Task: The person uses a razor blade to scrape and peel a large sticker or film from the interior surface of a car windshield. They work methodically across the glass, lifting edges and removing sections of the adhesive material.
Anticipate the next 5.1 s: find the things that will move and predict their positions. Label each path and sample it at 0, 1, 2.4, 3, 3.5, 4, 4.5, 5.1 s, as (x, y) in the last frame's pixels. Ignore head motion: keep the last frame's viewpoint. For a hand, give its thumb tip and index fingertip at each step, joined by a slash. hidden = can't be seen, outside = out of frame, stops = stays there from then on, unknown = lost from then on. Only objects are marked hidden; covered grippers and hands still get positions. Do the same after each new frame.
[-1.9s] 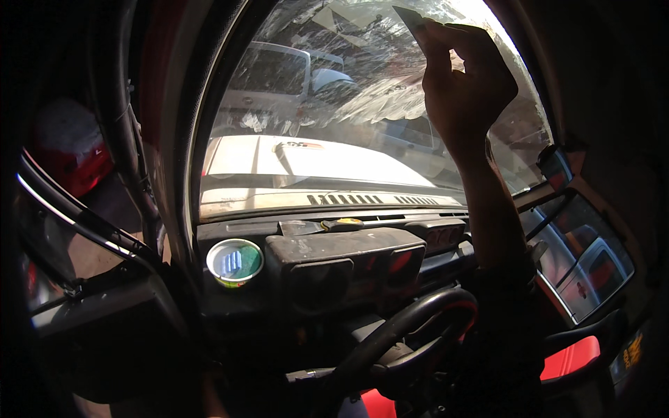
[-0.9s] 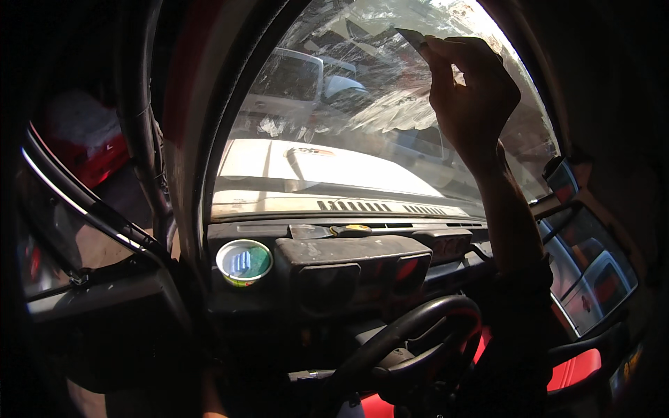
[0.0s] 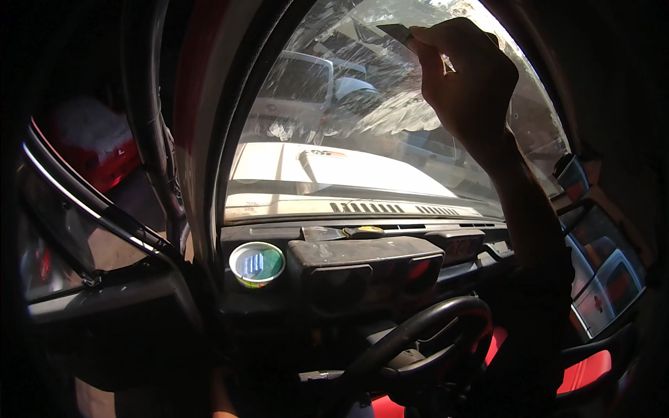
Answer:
long metal razor blade: (398, 34) (372, 48) (331, 81) (325, 50) (325, 39) (349, 26) (368, 43) (362, 42)
right hand: (413, 46)/(413, 42) (396, 55)/(393, 50) (358, 78)/(361, 76) (354, 56)/(358, 59) (337, 56)/(342, 58) (352, 44)/(361, 45) (386, 22)/(403, 22) (370, 24)/(384, 26)

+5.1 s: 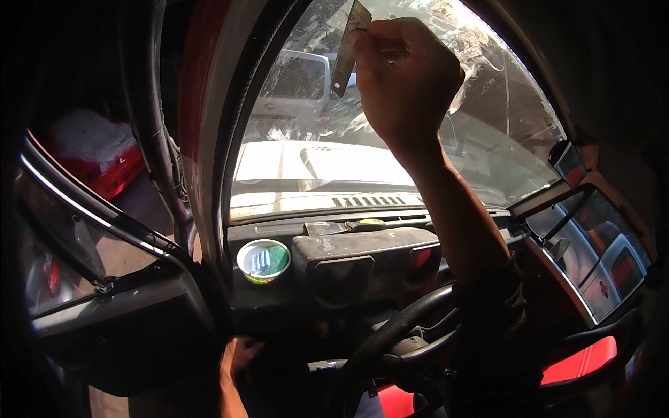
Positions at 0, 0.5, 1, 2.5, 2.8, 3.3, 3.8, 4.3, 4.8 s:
long metal razor blade: (348, 48) (331, 51) (325, 56) (284, 72) (303, 62) (305, 52) (327, 56) (306, 50) (337, 51)
left hand: (257, 344)/(256, 349) (333, 130)/(345, 137) (319, 93)/(335, 103) (287, 100)/(298, 97) (296, 97)/(310, 97) (301, 77)/(315, 77) (308, 87)/(321, 88) (302, 80)/(316, 78) (324, 82)/(336, 80)
right hand: (354, 31)/(367, 31) (353, 35)/(364, 36) (331, 40)/(345, 42) (299, 59)/(307, 65) (311, 54)/(324, 54) (331, 32)/(339, 39) (333, 39)/(347, 46) (329, 33)/(344, 34) (348, 32)/(355, 35)

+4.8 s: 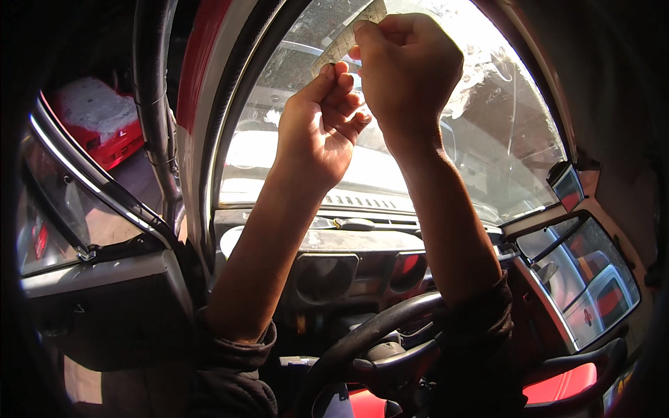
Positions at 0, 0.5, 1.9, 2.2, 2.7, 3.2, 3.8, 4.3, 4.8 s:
long metal razor blade: (346, 40) (395, 87) hidden (323, 210) (315, 202) (310, 209) hidden hidden hidden
left hand: (329, 69)/(341, 69) (385, 117)/(396, 130) (290, 171)/(287, 185) (298, 193)/(298, 206) (309, 190)/(304, 208) (371, 91)/(391, 20) (308, 141)/(354, 85) (281, 186)/(296, 164) (157, 86)/(162, 18)
right hand: (359, 21)/(366, 26) (407, 76)/(417, 79) (369, 182)/(374, 179) (343, 187)/(350, 182) (330, 218)/(332, 207) (319, 220)/(323, 219) (320, 222)/(327, 222) (317, 232)/(319, 231) (318, 237)/(313, 232)

